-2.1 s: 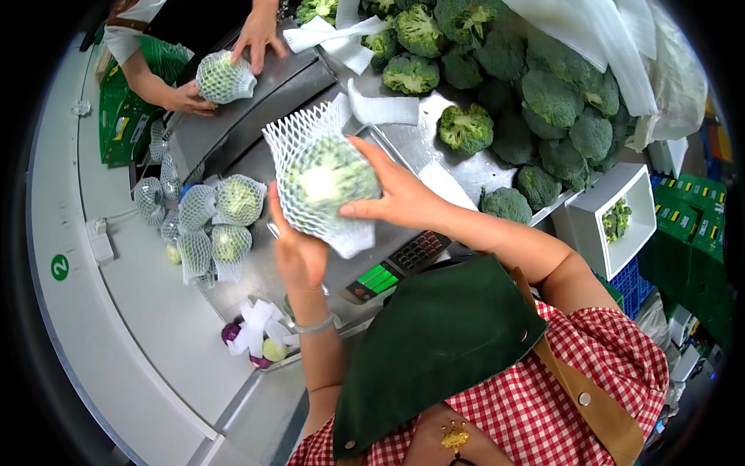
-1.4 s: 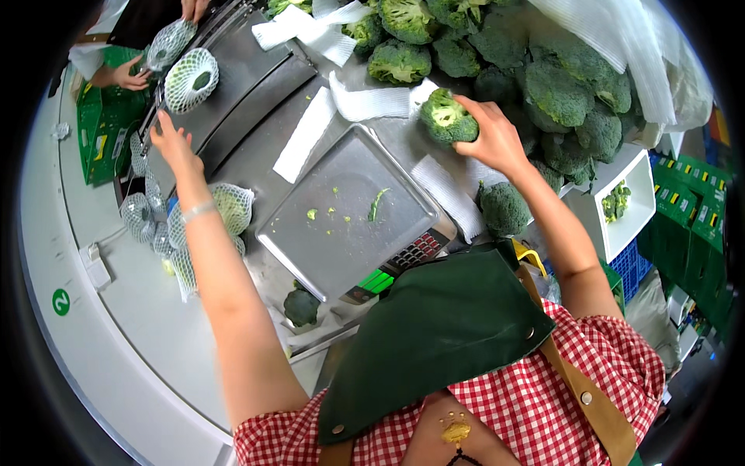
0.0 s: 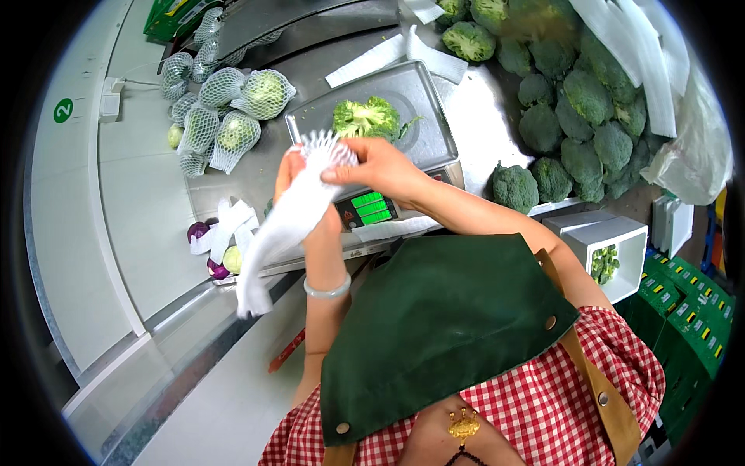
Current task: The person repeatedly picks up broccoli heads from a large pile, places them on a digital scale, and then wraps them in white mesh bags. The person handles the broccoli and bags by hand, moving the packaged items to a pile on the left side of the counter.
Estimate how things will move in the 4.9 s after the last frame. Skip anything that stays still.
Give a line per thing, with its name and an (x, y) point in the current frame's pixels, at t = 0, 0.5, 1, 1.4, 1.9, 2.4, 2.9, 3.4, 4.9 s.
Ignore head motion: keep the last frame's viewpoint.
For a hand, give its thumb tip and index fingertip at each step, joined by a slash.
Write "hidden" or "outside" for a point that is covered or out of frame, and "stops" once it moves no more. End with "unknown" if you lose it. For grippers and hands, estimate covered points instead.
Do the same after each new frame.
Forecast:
broccoli head: (365, 120) (365, 120) (351, 132) (378, 156) (388, 97) (349, 81) outside outside outside
white foam mesh sleeve: (287, 219) (357, 178) (340, 151) (376, 146) (385, 102) (350, 77) outside outside outside
white foam mesh sleeve: (436, 58) (436, 58) (436, 58) (436, 58) (436, 58) (436, 58) (436, 58) (436, 58) (371, 160)
left hand: (294, 160)/(300, 143) (322, 183)/(320, 163) (334, 138)/(330, 129) (315, 143)/(341, 123) (313, 85)/(337, 78) (306, 87)/(340, 76) outside (278, 131)/(279, 132) (326, 104)/(308, 85)
right hand: (329, 180)/(320, 156) (373, 153)/(368, 126) (364, 126)/(366, 116) (396, 84)/(400, 103) (412, 79)/(396, 68) (417, 29)/(425, 36) (427, 115)/(436, 115) (451, 73)/(458, 73) (359, 114)/(361, 100)

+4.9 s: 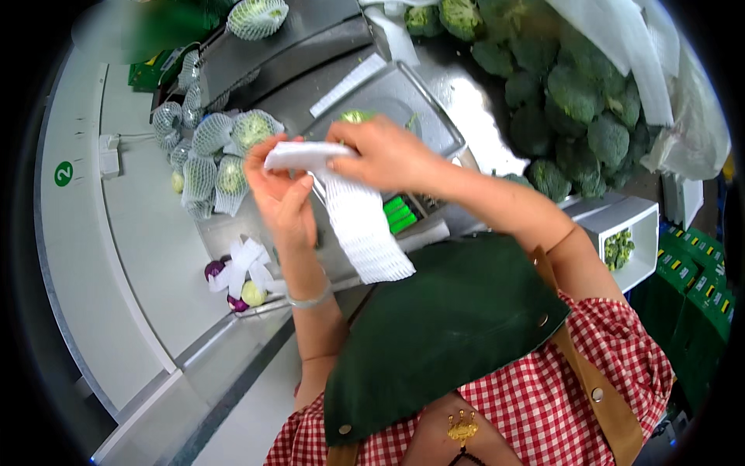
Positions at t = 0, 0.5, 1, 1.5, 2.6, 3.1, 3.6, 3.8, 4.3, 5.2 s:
broccoli head: (359, 119) (359, 119) (359, 119) (338, 182) (257, 212) (260, 207) stops
white foam mesh sleeve: (353, 210) (275, 254) (368, 199) (336, 199) (256, 210) (260, 205) stops
broccoli head: (512, 183) (512, 183) (512, 183) (512, 183) (501, 182) (342, 112) (369, 104) (369, 104) (369, 104) (337, 107)
white foam mesh sleeve: (396, 37) (396, 37) (396, 37) (396, 37) (396, 37) (396, 37) (398, 45) (367, 134) (314, 230) (320, 151)
left hand: (301, 166)/(282, 150) (274, 200)/(270, 180) (348, 198)/(339, 178) (288, 178)/(330, 149) (247, 226)/(247, 223) (366, 148)/(320, 114) (345, 128)/(305, 104) (325, 101)/(295, 85) (298, 181)/(333, 166) (305, 133)/(323, 106)
right hand: (335, 167)/(335, 151) (318, 230)/(310, 205) (404, 193)/(399, 171) (346, 161)/(347, 148) (505, 204)/(517, 162) (369, 55)/(368, 78) (394, 22)/(395, 10) (359, 117)/(352, 109) (369, 166)/(346, 164) (350, 115)/(357, 88)

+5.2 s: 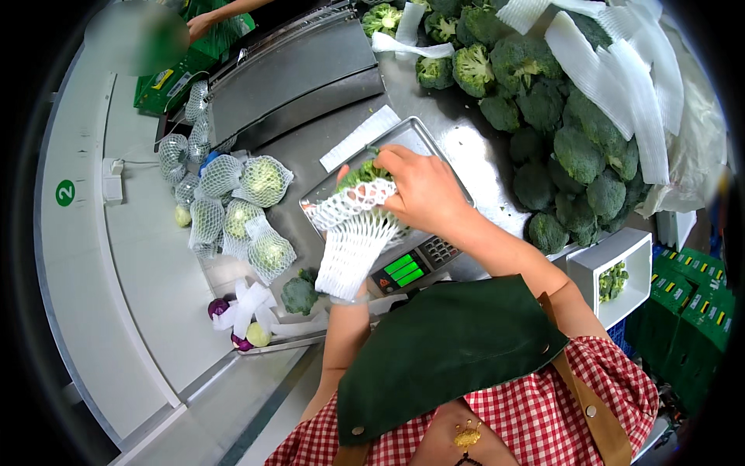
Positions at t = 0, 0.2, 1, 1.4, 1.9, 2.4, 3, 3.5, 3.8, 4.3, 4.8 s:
broccoli head: (367, 184) (383, 208) (301, 35) (316, 14) (316, 14) (316, 14) hidden hidden hidden hidden hidden
white foam mesh sleeve: (353, 233) (379, 194) (299, 34) (317, 14) (317, 14) (317, 14) hidden hidden hidden hidden hidden
broccoli head: (474, 70) (474, 70) (474, 70) (472, 62) (405, 169) (393, 189) (393, 189) (393, 189) (374, 182) (343, 237) (261, 65)
white foam mesh sleeve: (524, 12) (524, 12) (524, 12) (524, 12) (524, 12) (440, 116) (322, 268) (388, 204) (357, 222) (340, 237) (259, 66)
left hand: (324, 191)/(342, 165) (326, 205)/(346, 182) (258, 62)/(257, 54) (282, 69)/(262, 66) (389, 176)/(377, 152) (356, 188)/(331, 164) (314, 225)/(333, 216) (355, 203)/(344, 188) (317, 183)/(362, 178) (298, 223)/(325, 199) (224, 79)/(233, 70)
right hand: (375, 185)/(381, 157) (388, 132)/(387, 148) (300, 57)/(311, 31) (470, 84)/(457, 63) (427, 197)/(412, 187) (460, 155)/(477, 135) (380, 254)/(363, 243) (425, 190)/(435, 183) (392, 195)/(399, 180) (404, 198)/(388, 189) (491, 157)/(483, 131)

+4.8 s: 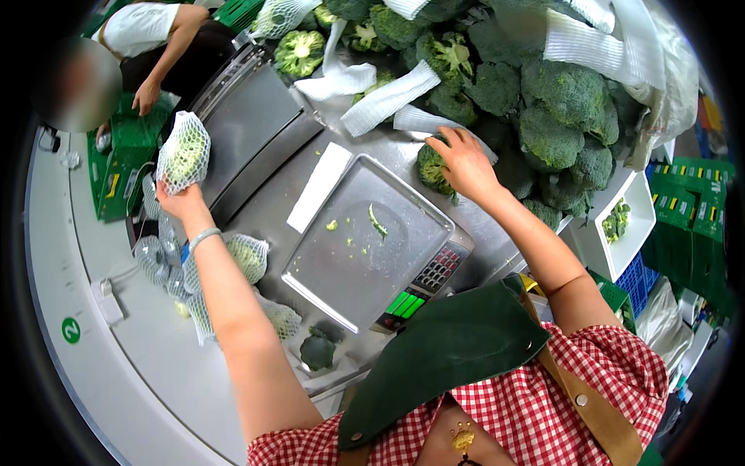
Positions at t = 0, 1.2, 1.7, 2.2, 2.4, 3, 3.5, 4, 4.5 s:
broccoli head: (184, 155) (188, 191) (188, 191) hidden hidden hidden hidden hidden hidden
white foam mesh sleeve: (184, 153) (188, 191) (188, 191) hidden hidden hidden hidden hidden hidden
broccoli head: (439, 167) (353, 262) (331, 241) (331, 241) (331, 241) (328, 286) (341, 312) (199, 164) (200, 136)
white foam mesh sleeve: (390, 98) (339, 118) (355, 390) (398, 359) (348, 314) (339, 324) (338, 314) (199, 166) (202, 135)
broccoli head: (372, 89) (372, 89) (372, 89) (372, 89) (372, 89) (372, 89) (372, 89) (372, 89) (365, 113)
left hand: (159, 180)/(163, 165) (332, 286)/(291, 277) (293, 338)/(283, 315) (354, 345)/(350, 316) (336, 321)/(321, 301) (296, 292)/(311, 254) (287, 295)/(302, 276) (183, 186)/(193, 165) (275, 165)/(235, 151)
right hand: (449, 163)/(432, 140) (372, 113)/(369, 108) (326, 365)/(297, 328) (367, 324)/(357, 325) (353, 293)/(342, 270) (337, 301)/(333, 283) (363, 268)/(346, 264) (316, 133)/(327, 84) (383, 116)/(389, 94)

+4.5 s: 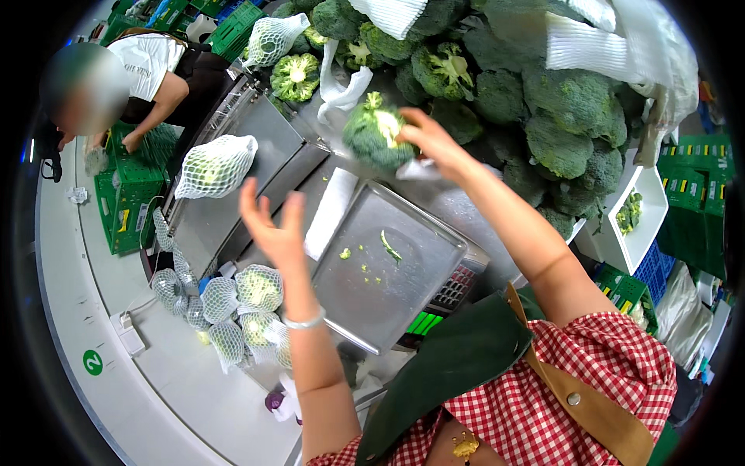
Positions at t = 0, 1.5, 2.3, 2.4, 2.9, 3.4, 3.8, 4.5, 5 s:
broccoli head: (214, 168) (222, 215) (215, 163) (215, 163) (215, 163) hidden hidden hidden hidden
white foam mesh sleeve: (216, 167) (224, 214) (215, 163) (215, 163) (215, 163) hidden hidden hidden hidden
broccoli head: (378, 136) (342, 221) (368, 287) (368, 287) (368, 287) (368, 287) (368, 287) (397, 322) (353, 292)
white foam mesh sleeve: (452, 179) (452, 179) (496, 218) (494, 209) (397, 428) (424, 397) (376, 310) (396, 326) (354, 300)
left hand: (292, 195)/(251, 182) (249, 233)/(206, 223) (310, 311)/(303, 301) (317, 327)/(308, 316) (340, 368)/(335, 361) (387, 373)/(393, 350) (361, 320)/(352, 312) (340, 332)/(351, 307) (307, 334)/(322, 301)
right hand: (397, 139)/(400, 115) (376, 243)/(353, 226) (488, 218)/(485, 214) (494, 215)/(493, 211) (388, 373)/(366, 346) (411, 338)/(396, 339) (378, 281)/(371, 263) (389, 281)/(397, 290) (378, 283)/(359, 258)

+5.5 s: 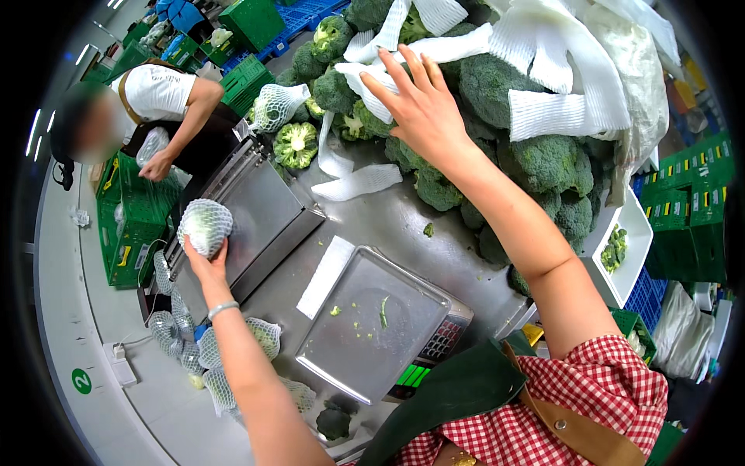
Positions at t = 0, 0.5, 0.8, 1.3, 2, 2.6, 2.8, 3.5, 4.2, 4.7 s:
broccoli head: (375, 116) (369, 242) (366, 313) (390, 395) (390, 395) (383, 324) (371, 349) (354, 411) (200, 225) (218, 237)
white foam mesh sleeve: (368, 89) (317, 215) (348, 341) (377, 399) (361, 449) (390, 322) (375, 350) (354, 404) (200, 225) (218, 237)
white foam mesh sleeve: (448, 48) (431, 175) (407, 306) (447, 246) stops
broccoli head: hidden hidden hidden (387, 230) (387, 230) (387, 230) (387, 230) (387, 230) (385, 200) (361, 313)
left hand: (186, 238)/(195, 229) (328, 214)/(344, 200) (344, 324)/(342, 310) (376, 382)/(353, 363) (328, 398)/(343, 383) (373, 326)/(379, 313) (338, 331)/(349, 312) (312, 382)/(324, 358) (185, 234)/(193, 222) (379, 327)/(322, 297)
right hand: (400, 104)/(376, 78) (388, 227)/(377, 220) (401, 337)/(382, 339) (380, 374)/(361, 348) (380, 386)/(371, 389) (391, 287)/(394, 270) (392, 321)/(388, 302) (388, 362)/(364, 367) (387, 206)/(370, 184) (387, 303)/(389, 289)

